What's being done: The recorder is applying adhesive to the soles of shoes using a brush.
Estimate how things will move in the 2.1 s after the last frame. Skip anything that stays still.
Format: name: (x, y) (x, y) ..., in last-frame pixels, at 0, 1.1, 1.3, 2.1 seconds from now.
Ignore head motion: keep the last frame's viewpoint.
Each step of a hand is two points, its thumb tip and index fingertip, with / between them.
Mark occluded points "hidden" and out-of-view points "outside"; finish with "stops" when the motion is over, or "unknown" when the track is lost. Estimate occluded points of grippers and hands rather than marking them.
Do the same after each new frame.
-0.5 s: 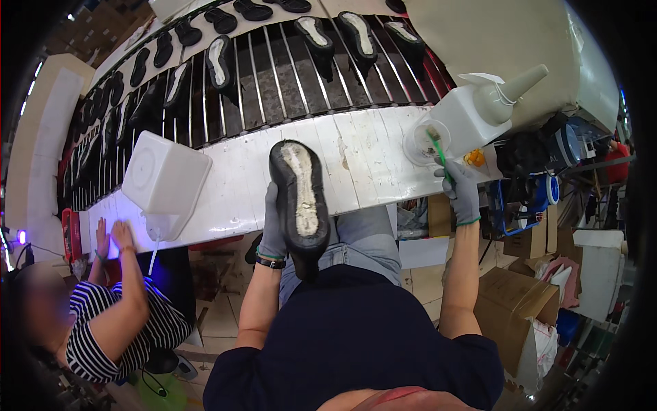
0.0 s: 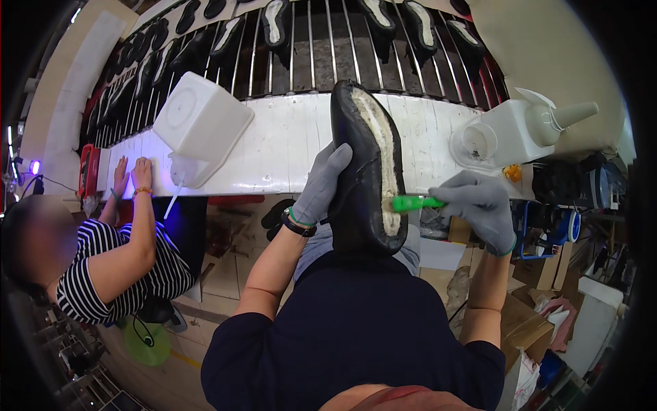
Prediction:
black shoe with white underside: (366, 170) (382, 171) (380, 175) (360, 167)
green adhesive brush: (421, 202) (413, 90) (409, 115) (405, 221)
left hand: (347, 143)/(364, 141) (387, 193)/(369, 142) (383, 190)/(374, 144) (351, 158)/(358, 138)
right hand: (447, 207)/(435, 188) (441, 116)/(435, 95) (443, 131)/(431, 110) (437, 207)/(420, 198)

